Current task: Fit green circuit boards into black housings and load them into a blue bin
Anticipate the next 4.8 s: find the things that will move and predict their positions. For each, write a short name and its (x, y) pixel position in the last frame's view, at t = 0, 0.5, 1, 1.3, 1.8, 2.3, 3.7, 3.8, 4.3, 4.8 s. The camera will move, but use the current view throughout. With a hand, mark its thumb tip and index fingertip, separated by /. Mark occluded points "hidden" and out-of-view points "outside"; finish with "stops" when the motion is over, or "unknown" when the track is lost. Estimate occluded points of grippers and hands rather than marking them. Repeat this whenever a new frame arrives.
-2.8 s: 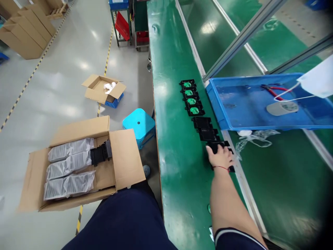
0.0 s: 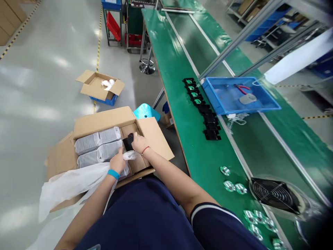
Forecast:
bunch of white foam wrappers: (78, 186) (80, 204) (84, 201) (84, 195) (82, 187) (101, 182) (153, 142) (148, 141) (82, 187) (22, 237)
black plastic housings: (130, 142) (131, 145) (131, 146) (132, 147) (131, 149) (141, 142) (223, 152) stops
left hand: (125, 157)/(123, 149) (128, 158)/(127, 154) (124, 153)/(121, 154) (123, 150)/(122, 149) (124, 148)/(123, 150) (127, 143)/(124, 142) (157, 130)/(153, 136) (155, 127)/(153, 134) (64, 168)/(67, 178) (60, 197)/(62, 193)
right hand: (134, 140)/(134, 137) (133, 145)/(131, 141) (126, 146)/(126, 146) (130, 149)/(133, 143) (131, 149)/(132, 148) (145, 143)/(143, 141) (167, 153)/(163, 133) (154, 153)/(147, 137) (118, 191)/(115, 190) (124, 163)/(125, 161)

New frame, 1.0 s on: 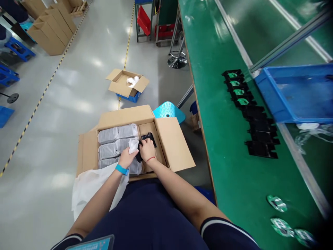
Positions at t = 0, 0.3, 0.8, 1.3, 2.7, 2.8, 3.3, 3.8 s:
bunch of white foam wrappers: (99, 184) (100, 180) (99, 172) (113, 172) (167, 145) (161, 143) (97, 172) (57, 196)
black plastic housings: (146, 144) (147, 146) (146, 148) (156, 143) (279, 177) stops
left hand: (137, 150)/(135, 151) (138, 147)/(137, 146) (139, 145)/(138, 147) (140, 142)/(139, 140) (174, 133)/(169, 139) (171, 129)/(169, 136) (85, 153)/(87, 162) (82, 175)/(84, 173)
right hand: (141, 144)/(141, 144) (145, 147)/(149, 142) (146, 148)/(147, 147) (159, 144)/(158, 142) (182, 160)/(182, 137) (166, 158)/(162, 139) (127, 185)/(125, 183) (137, 161)/(139, 158)

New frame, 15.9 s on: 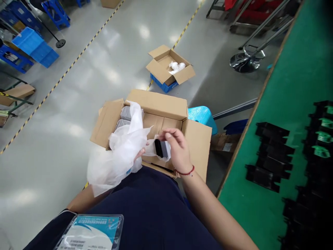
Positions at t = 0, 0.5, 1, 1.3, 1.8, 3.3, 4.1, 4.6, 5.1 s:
bunch of white foam wrappers: hidden (96, 153) (95, 146) (102, 141) (84, 151) (32, 150) (73, 136) (108, 130) (82, 145)
black plastic housings: (162, 149) (159, 145) (137, 148) (139, 147) (148, 142) (156, 142) (165, 143) (252, 209) (263, 205)
right hand: (164, 138)/(161, 135) (158, 147)/(158, 144) (136, 147)/(142, 146) (140, 145)/(140, 149) (153, 136)/(153, 142) (153, 147)/(150, 136) (168, 143)/(167, 140) (258, 206)/(271, 208) (177, 149)/(176, 144)

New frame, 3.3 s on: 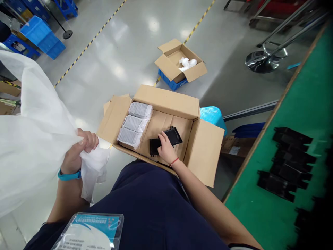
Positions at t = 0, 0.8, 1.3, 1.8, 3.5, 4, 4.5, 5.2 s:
bunch of white foam wrappers: (44, 142) (85, 130) (121, 125) (89, 138) hidden (134, 138) (128, 146) (121, 145)
black plastic housings: (165, 141) (172, 141) (263, 217) (270, 210) stops
black plastic housings: (129, 137) (129, 137) (129, 137) (129, 137) (163, 144) (187, 151) (187, 151) (161, 143)
left hand: (86, 140)/(85, 148) (122, 136)/(114, 146) (147, 133)/(134, 143) (105, 133)/(102, 140) unknown
right hand: (160, 146)/(157, 134) (177, 142)/(176, 139) (268, 213)/(281, 217) (186, 149)/(185, 143) (171, 149)/(169, 149) (159, 148)/(156, 151) (160, 151)/(157, 141) (165, 139)/(166, 146)

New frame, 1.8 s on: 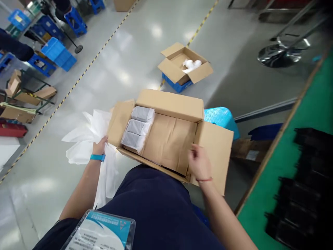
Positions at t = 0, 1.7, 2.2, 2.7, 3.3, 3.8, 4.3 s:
bunch of white foam wrappers: (94, 142) hidden (133, 142) (127, 149) (122, 149) (102, 138) (122, 147)
black plastic housings: (133, 140) (165, 148) (183, 155) (183, 155) (163, 147) (180, 138) (154, 148)
right hand: (190, 153)/(189, 147) (174, 153)/(172, 153) (159, 152)/(156, 155) (159, 154)/(156, 145) (168, 143)/(169, 150) (177, 139)/(178, 144) (148, 151)/(149, 147)

